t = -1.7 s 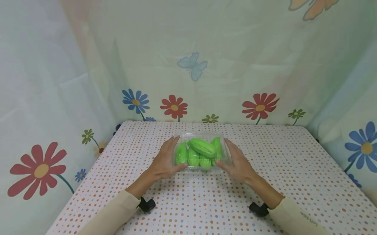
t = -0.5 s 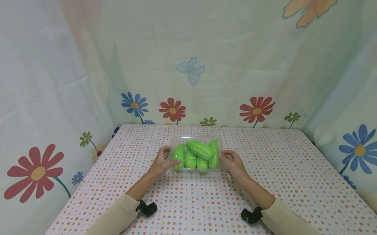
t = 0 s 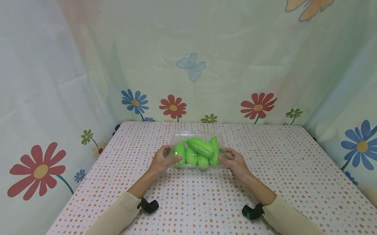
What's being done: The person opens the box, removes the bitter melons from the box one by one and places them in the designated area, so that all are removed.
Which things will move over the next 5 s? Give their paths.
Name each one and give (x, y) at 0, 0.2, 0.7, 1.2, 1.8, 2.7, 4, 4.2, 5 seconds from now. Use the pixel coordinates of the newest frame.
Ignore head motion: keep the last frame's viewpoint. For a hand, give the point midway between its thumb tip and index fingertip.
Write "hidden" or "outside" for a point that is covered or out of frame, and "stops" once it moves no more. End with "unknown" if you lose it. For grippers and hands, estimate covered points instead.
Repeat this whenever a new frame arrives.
left hand: (185, 151) (185, 152) (186, 157) (184, 161) (183, 160) (174, 143) (179, 137) (181, 136) (183, 139)
right hand: (229, 152) (228, 153) (229, 160) (229, 163) (229, 164) (234, 147) (233, 127) (233, 123) (232, 113)

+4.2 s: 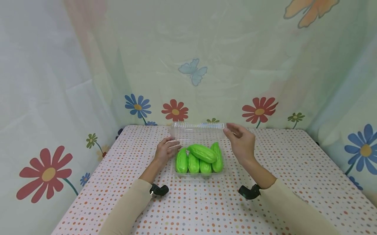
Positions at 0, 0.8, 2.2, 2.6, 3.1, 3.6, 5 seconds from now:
right hand: (235, 126) (234, 117) (229, 127) (228, 129) (228, 134) (228, 135) (232, 131)

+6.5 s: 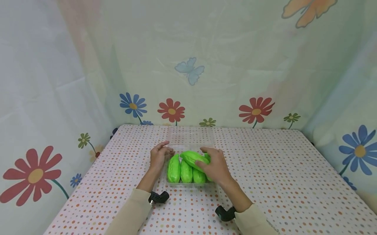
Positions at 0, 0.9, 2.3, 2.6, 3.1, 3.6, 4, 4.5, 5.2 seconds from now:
green bitter melon: (196, 161) (194, 161) (200, 150) (202, 148) (203, 148) (205, 148) (205, 147) (209, 147) (217, 144)
right hand: (206, 155) (201, 159) (210, 148) (211, 147) (213, 147) (214, 145) (215, 146) (218, 145) (227, 142)

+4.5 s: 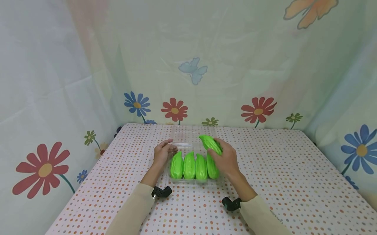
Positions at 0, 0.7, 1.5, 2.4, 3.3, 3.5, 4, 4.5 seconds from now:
green bitter melon: (211, 146) (219, 143) (225, 144) (229, 148) (230, 152) (230, 152) (225, 154) (225, 154)
right hand: (220, 143) (229, 141) (235, 142) (240, 146) (240, 150) (240, 150) (241, 148) (242, 146)

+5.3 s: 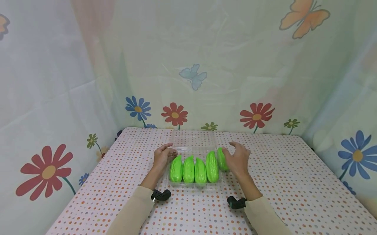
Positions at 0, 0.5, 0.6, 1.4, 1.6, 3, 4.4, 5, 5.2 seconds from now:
green bitter melon: (213, 167) (213, 167) (213, 167) (213, 167) (213, 167) (211, 167) (212, 161) (217, 154) (219, 152)
right hand: (236, 145) (228, 144) (225, 144) (212, 151) (210, 153) (214, 156) (219, 151) (227, 144) (229, 143)

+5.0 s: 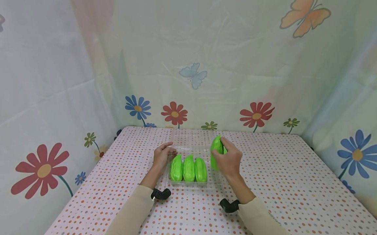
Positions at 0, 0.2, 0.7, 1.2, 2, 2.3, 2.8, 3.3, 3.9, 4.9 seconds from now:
green bitter melon: (217, 153) (219, 151) (221, 152) (219, 156) (220, 158) (220, 158) (221, 156) (223, 155) (226, 154) (232, 152)
right hand: (227, 143) (229, 142) (230, 141) (227, 145) (224, 147) (225, 148) (227, 147) (229, 145) (232, 146) (239, 144)

